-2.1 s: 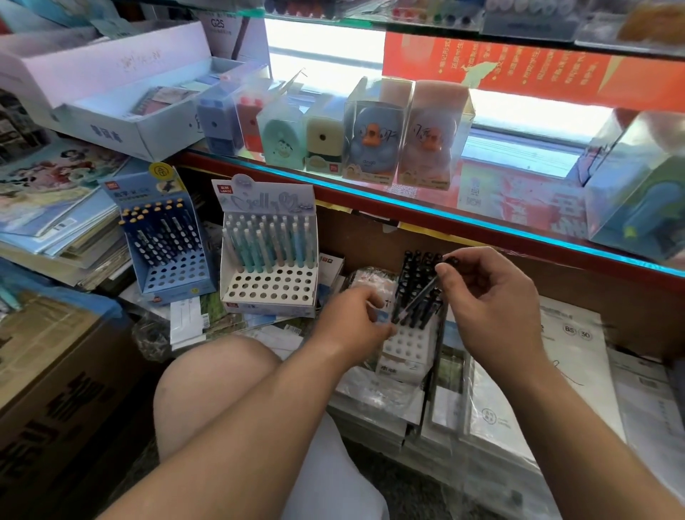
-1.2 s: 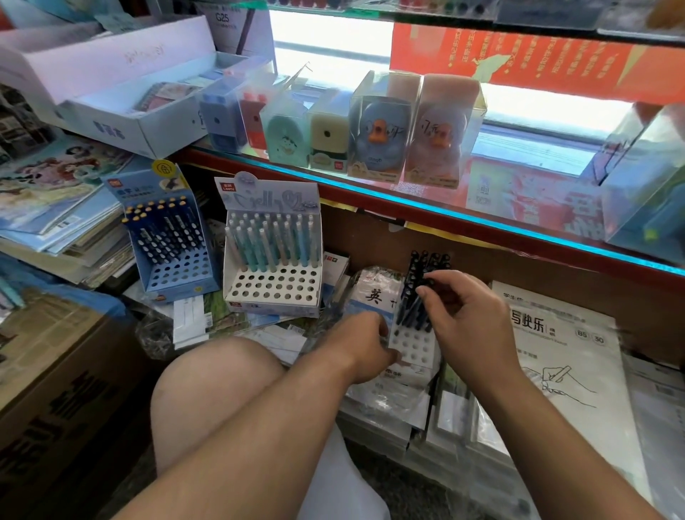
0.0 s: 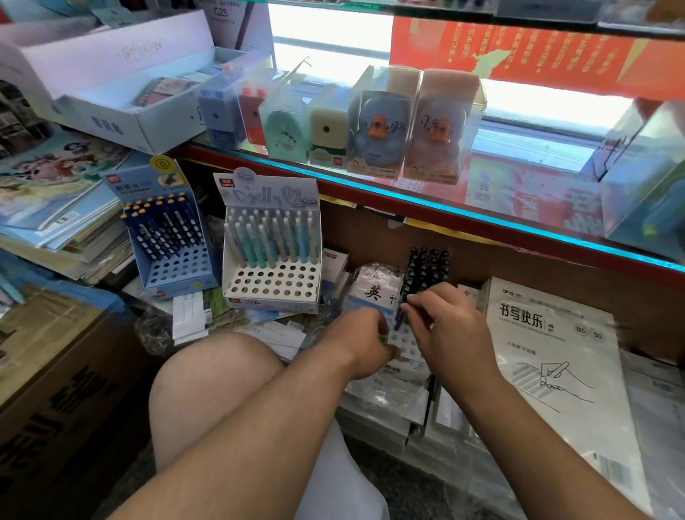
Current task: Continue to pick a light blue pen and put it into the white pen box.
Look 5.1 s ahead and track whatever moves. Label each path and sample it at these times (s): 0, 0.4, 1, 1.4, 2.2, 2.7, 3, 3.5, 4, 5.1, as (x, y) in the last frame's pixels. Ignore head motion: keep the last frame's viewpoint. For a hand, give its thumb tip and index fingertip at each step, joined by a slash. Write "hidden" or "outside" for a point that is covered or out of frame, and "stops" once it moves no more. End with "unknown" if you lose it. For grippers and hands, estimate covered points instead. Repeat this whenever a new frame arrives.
left hand: (400, 349)/(386, 332) (384, 310)/(373, 285) outside outside outside outside outside outside outside outside
right hand: (408, 308)/(411, 303) (407, 303)/(413, 273) (94, 310)/(98, 265) outside outside outside outside outside outside/(1, 289) outside/(2, 299)

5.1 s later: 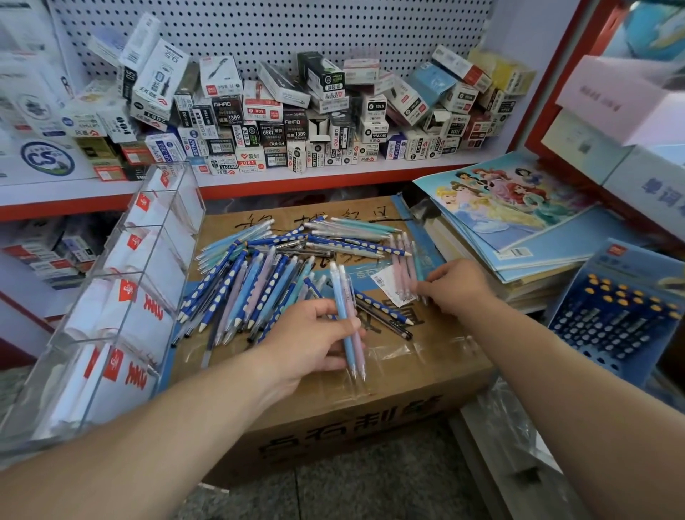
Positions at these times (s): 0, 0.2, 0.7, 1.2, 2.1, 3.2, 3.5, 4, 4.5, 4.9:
light blue pen: (344, 318) (345, 316) (343, 300) (338, 308) (335, 301) (325, 299) (326, 302) (355, 304) (516, 344) outside
pink pen: (352, 318) (354, 316) (354, 297) (349, 307) (345, 298) (335, 301) (336, 305) (361, 305) (491, 332) outside
teal pen: (418, 266) (423, 267) (360, 291) (355, 306) (355, 300) (341, 298) (342, 300) (371, 303) (542, 348) outside
pink pen: (411, 263) (411, 263) (411, 263) (412, 261) (358, 279) (349, 294) (350, 296) (378, 298) (542, 340) outside
pink pen: (404, 267) (404, 267) (404, 267) (404, 267) (404, 267) (402, 263) (399, 262) (447, 261) outside outside
left hand: (358, 327)/(362, 317) (358, 322)/(364, 315) (360, 306)/(368, 294) (361, 314)/(360, 301) (355, 306)/(360, 294) (353, 309)/(352, 293) (354, 312)/(353, 294) (382, 314)/(380, 299) (540, 368)/(545, 349) outside
right hand: (409, 285)/(425, 284) (424, 285)/(430, 289) (367, 323)/(374, 320) (409, 274)/(413, 279) (367, 307)/(371, 307) (401, 270)/(410, 279) (393, 281)/(409, 288) (436, 292)/(443, 293) outside outside

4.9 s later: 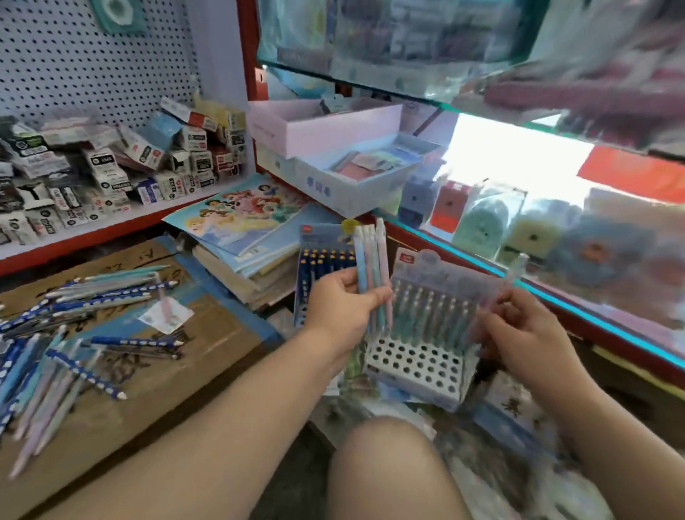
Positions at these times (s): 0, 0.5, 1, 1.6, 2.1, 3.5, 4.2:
light blue pen: (362, 273) (370, 314) (374, 317) (381, 320) (385, 320) (404, 328) (399, 327)
pink pen: (370, 273) (377, 314) (381, 318) (390, 320) (392, 321) (412, 329) (407, 328)
teal pen: (377, 273) (384, 314) (387, 318) (397, 321) (400, 321) (440, 339) (460, 331)
pink pen: (384, 270) (394, 309) (399, 313) (406, 318) (437, 330) (449, 331) (449, 331)
pink pen: (495, 300) (458, 313) (437, 329) (431, 327) hidden hidden (433, 329)
left hand: (387, 293)/(385, 276) (393, 335)/(387, 316) (392, 342)/(389, 321) (397, 352)/(398, 333) (401, 350)/(401, 334) (421, 359)/(424, 341) (416, 358)/(417, 339)
right hand: (476, 312)/(475, 304) (451, 319)/(448, 311) (435, 336)/(434, 337) (431, 312)/(437, 312) (452, 292)/(450, 287) (458, 305)/(451, 306) (472, 308)/(471, 306)

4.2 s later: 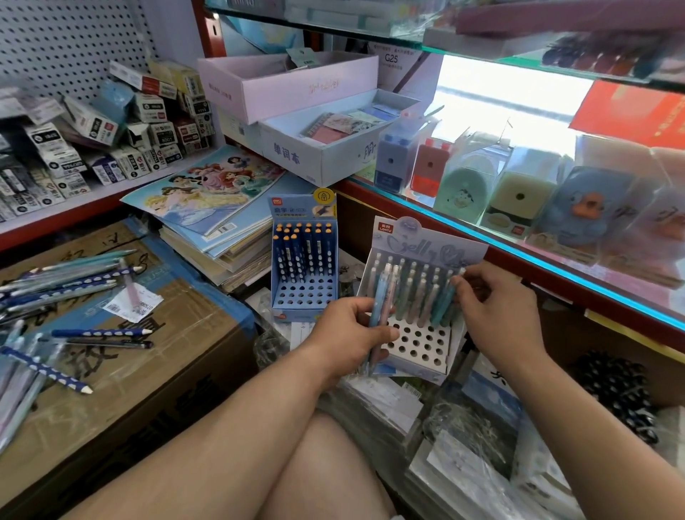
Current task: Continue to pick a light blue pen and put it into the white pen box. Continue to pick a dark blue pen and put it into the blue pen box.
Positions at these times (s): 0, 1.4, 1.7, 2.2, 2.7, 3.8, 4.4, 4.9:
light blue pen: (379, 302) (386, 299) (385, 296) (377, 298) (385, 300) (366, 295) (363, 305) (364, 299)
pink pen: (387, 302) (466, 299) (456, 307) (450, 311) hidden hidden (445, 304) (445, 304)
left hand: (398, 333)/(398, 313) (394, 332)/(385, 309) (388, 327)/(379, 314) (379, 323)/(372, 313) (385, 321)/(382, 310) (363, 330)/(355, 322) (363, 331)/(356, 323) (335, 332)/(331, 317)
right hand: (456, 277)/(455, 275) (474, 276)/(478, 266) (465, 288)/(468, 282) (451, 300)/(462, 295) (387, 286)/(384, 287) (369, 277)/(378, 281) (361, 285)/(372, 291) (379, 308)/(388, 298)

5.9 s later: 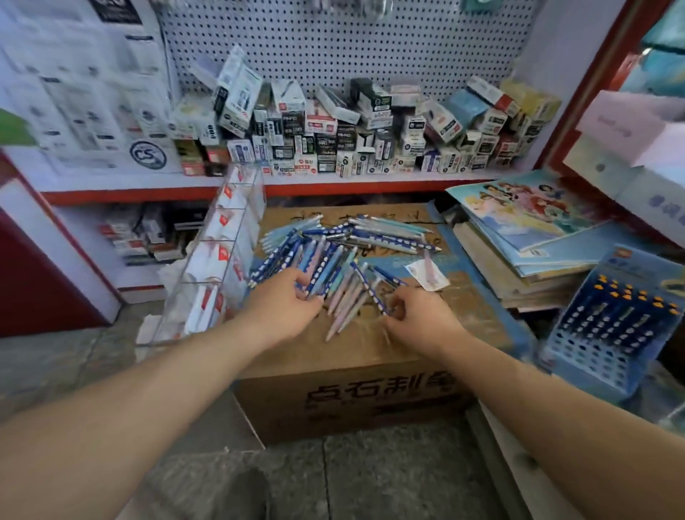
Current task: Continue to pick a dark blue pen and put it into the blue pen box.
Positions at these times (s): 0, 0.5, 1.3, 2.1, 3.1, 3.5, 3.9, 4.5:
dark blue spotted pencil: (370, 289) (351, 288) (349, 302) (351, 297) (327, 282) (346, 281) (345, 267) (336, 272)
dark blue spotted pencil: (390, 278) (390, 278) (390, 278) (383, 267) (336, 283) (353, 283) (351, 269) (341, 273)
dark blue spotted pencil: (396, 241) (396, 241) (396, 241) (396, 241) (398, 240) (403, 243) (364, 246) (346, 260)
left hand: (323, 295)/(313, 284) (356, 291)/(358, 298) (355, 301)/(358, 297) (360, 296)/(362, 291) (336, 280)/(340, 278) (352, 276)/(356, 275) (355, 262)/(359, 262) (352, 267)/(353, 262)
right hand: (380, 317)/(391, 313) (367, 318)/(370, 323) (428, 286)/(424, 293) (403, 288)/(396, 281) (433, 248)/(430, 247) (433, 252)/(431, 249) (385, 269)/(387, 269) (390, 248)/(388, 252)

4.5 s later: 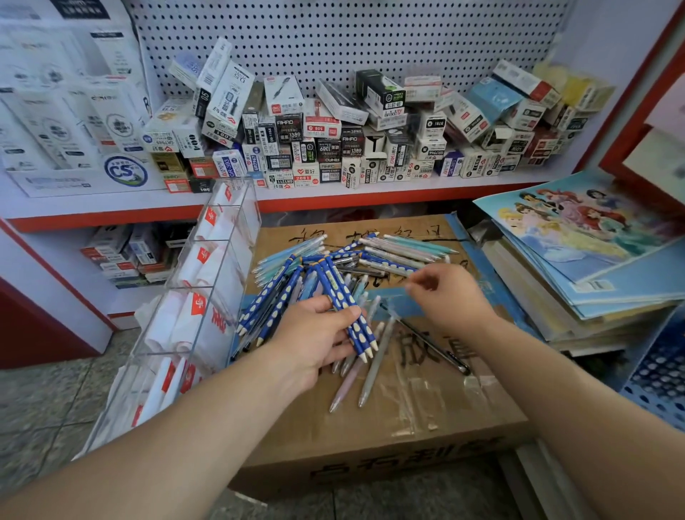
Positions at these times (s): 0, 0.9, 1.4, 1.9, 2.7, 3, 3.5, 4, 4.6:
dark blue spotted pencil: (341, 314) (342, 315) (342, 317) (340, 314) (317, 315) (312, 312) (315, 313) (320, 312) (561, 377)
dark blue spotted pencil: (348, 312) (348, 312) (349, 314) (347, 310) (323, 313) (318, 309) (322, 311) (327, 309) (566, 374)
dark blue spotted pencil: (353, 305) (354, 305) (354, 307) (351, 307) (328, 307) (322, 302) (325, 303) (332, 303) (596, 381)
dark blue spotted pencil: (385, 267) (385, 267) (388, 268) (348, 300) (322, 297) (310, 284) (308, 288) (320, 298) outside
dark blue spotted pencil: hidden (335, 251) (335, 251) (335, 251) (335, 251) (318, 252) (320, 257) (352, 245) outside
left hand: (360, 312)/(362, 305) (361, 316)/(362, 309) (361, 317)/(363, 309) (358, 313)/(360, 304) (338, 315)/(337, 302) (333, 309)/(331, 295) (338, 313)/(334, 296) (345, 312)/(342, 297) (596, 399)/(597, 383)
right hand: (407, 282)/(405, 287) (416, 274)/(420, 277) (415, 283)/(416, 278) (365, 325)/(371, 324) (368, 251)/(367, 258) (341, 250)/(342, 245) (339, 259)/(342, 257) (366, 264)/(373, 266) outside

